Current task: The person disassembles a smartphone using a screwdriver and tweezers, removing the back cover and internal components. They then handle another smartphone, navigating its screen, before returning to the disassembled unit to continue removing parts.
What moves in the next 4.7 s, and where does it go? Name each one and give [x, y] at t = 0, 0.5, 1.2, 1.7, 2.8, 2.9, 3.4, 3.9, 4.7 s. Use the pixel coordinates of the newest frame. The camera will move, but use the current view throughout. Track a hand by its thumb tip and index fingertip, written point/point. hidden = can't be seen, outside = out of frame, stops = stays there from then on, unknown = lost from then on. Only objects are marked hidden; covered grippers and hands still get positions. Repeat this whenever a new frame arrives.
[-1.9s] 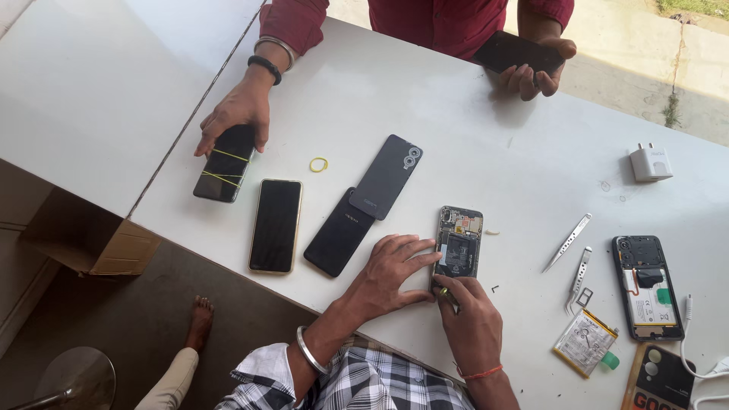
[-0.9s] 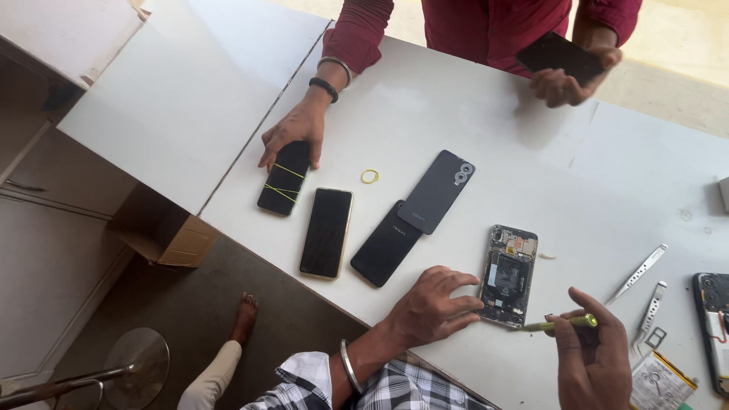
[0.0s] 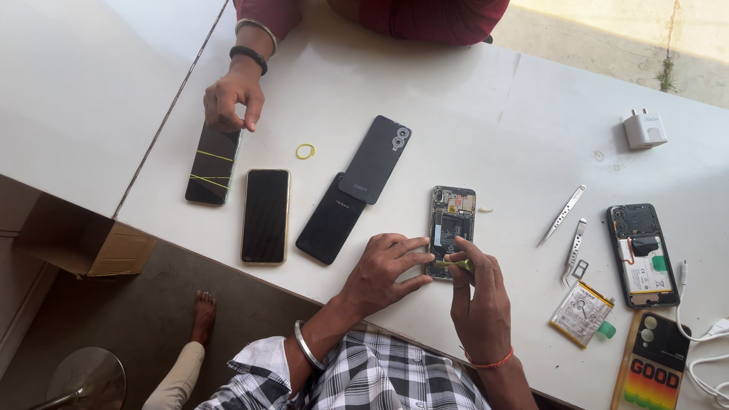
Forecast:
left hand: [429, 284]/[429, 258] [429, 284]/[428, 260] [429, 285]/[425, 263] [428, 282]/[426, 266] [427, 284]/[423, 263] [427, 284]/[423, 263] [428, 283]/[424, 266] [428, 284]/[424, 265] [438, 272]/[439, 250]
right hand: [454, 266]/[459, 239] [454, 266]/[462, 239] [455, 265]/[463, 240] [456, 267]/[464, 240] [471, 269]/[485, 244] [465, 270]/[480, 245] [463, 268]/[474, 244] [460, 267]/[469, 246] [425, 264]/[443, 254]

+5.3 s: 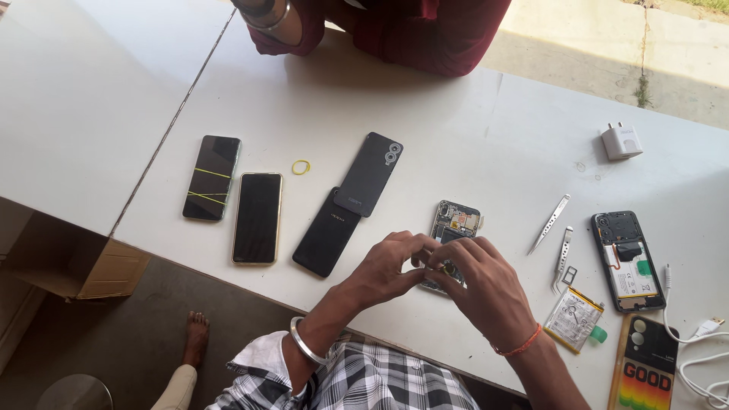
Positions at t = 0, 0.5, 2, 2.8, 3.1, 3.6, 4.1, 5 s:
opened phone with black battery: [451, 238] [450, 239] [456, 236] [456, 259] stops
yellow-green screwdriver: hidden hidden hidden [437, 266] [441, 262] [479, 291] [463, 300] [458, 301]
left hand: [435, 277]/[440, 252] [430, 271]/[439, 254] [438, 288]/[441, 237] [428, 313]/[432, 229] [430, 310]/[432, 233] [433, 308]/[442, 251] [435, 309]/[441, 269] [436, 309]/[441, 268]
right hand: [428, 276]/[439, 261] [429, 276]/[427, 265] [424, 277]/[430, 270] [422, 275]/[428, 261] [422, 269]/[433, 255] [484, 286]/[491, 276] [468, 301]/[476, 291] [465, 303]/[470, 291]

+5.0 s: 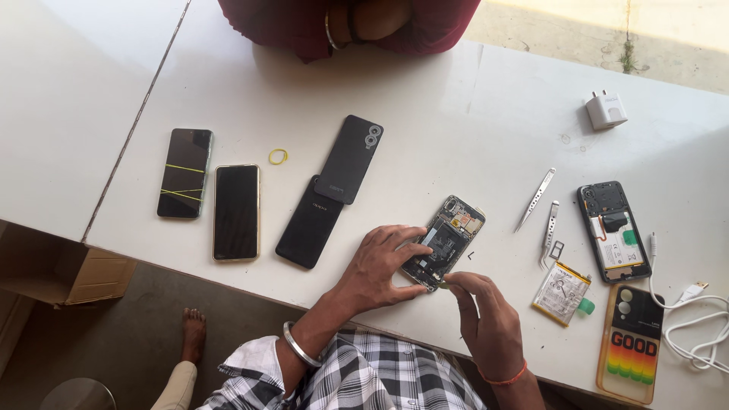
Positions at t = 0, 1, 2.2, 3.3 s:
opened phone with black battery: [443, 243] [443, 238] [444, 235] [449, 228]
yellow-green screwdriver: [444, 285] [427, 284] [433, 284] [548, 271]
left hand: [424, 294]/[428, 252] [446, 299]/[449, 284] [448, 296]/[441, 279] [451, 261]/[430, 203]
right hand: [452, 287]/[456, 274] [438, 297]/[438, 282] [441, 296]/[440, 278] [536, 269]/[532, 257]

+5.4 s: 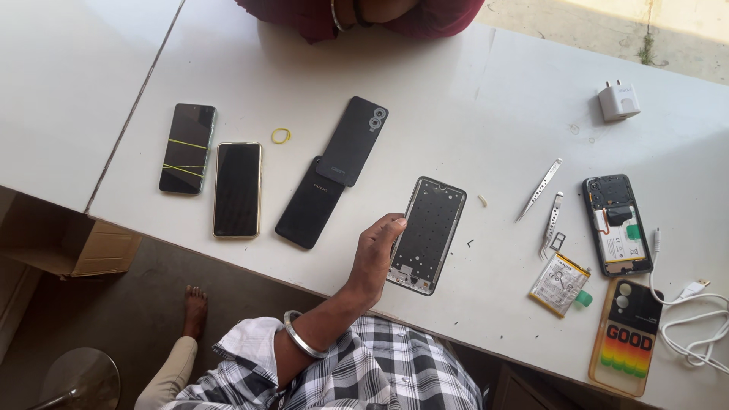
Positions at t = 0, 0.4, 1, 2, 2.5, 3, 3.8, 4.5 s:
opened phone with black battery: [427, 236] [429, 235] [429, 233] outside hidden hidden hidden hidden
yellow-green screwdriver: hidden hidden [455, 290] outside hidden hidden [660, 249] [454, 276]
opened phone with white battery and green tab: [617, 224] [617, 224] [617, 224] [617, 224] [617, 224] [617, 224] [615, 221] [423, 247]
left hand: [399, 223]/[416, 228] [403, 222]/[418, 228] [423, 234]/[426, 215] [398, 226]/[401, 203] [390, 229]/[385, 190] [387, 237]/[379, 204] [393, 233]/[387, 208] [396, 233]/[410, 222]

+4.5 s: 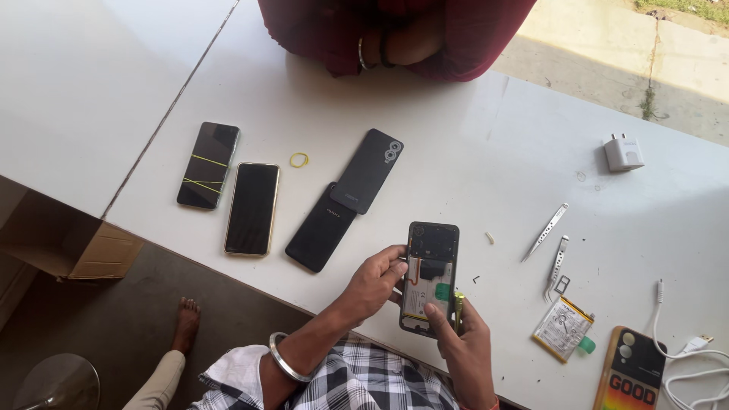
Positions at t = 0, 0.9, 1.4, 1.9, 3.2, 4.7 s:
yellow-green screwdriver: [459, 311] [641, 331] [507, 307] [455, 324] [451, 318] [469, 300]
opened phone with white battery and green tab: [429, 279] [624, 287] [481, 268] [417, 276] [427, 288] [445, 282]
black Oppo back cover: [321, 229] [330, 225] [327, 245] stops
left hand: [404, 263]/[418, 253] [348, 240]/[317, 192] [404, 226]/[377, 188] [408, 241]/[404, 219] [425, 261]/[402, 239] [337, 214]/[304, 188]
right hand: [428, 305]/[429, 299] [627, 305]/[624, 299] [485, 305]/[488, 292] [418, 336]/[449, 292] [429, 306]/[444, 305] [446, 299]/[465, 270]

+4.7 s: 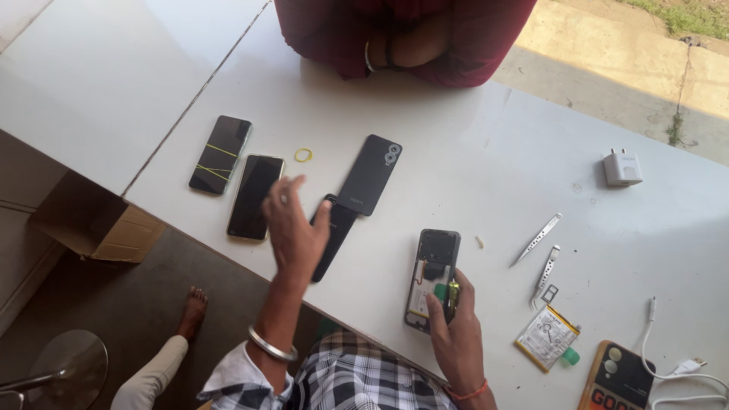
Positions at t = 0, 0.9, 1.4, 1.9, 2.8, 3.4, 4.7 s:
yellow-green screwdriver: [452, 298] [433, 334] [420, 357] [421, 328] [395, 245] [394, 243] [394, 251]
opened phone with white battery and green tab: [432, 280] [418, 268] stops
smartphone in gold-edged case: [254, 197] [393, 286] [501, 303] [503, 292] [485, 304] [488, 312] [470, 298]
left hand: [332, 207]/[303, 179] [389, 247]/[393, 232] [423, 332]/[422, 303] [418, 334]/[415, 325] [388, 257]/[388, 255] [388, 256]/[386, 253] [391, 262]/[388, 257]
right hand: [430, 296]/[452, 271] [439, 288]/[408, 268] [554, 323]/[501, 283] [521, 324]/[505, 283] [494, 326]/[482, 285] [522, 333]/[482, 288] [490, 312]/[476, 289]

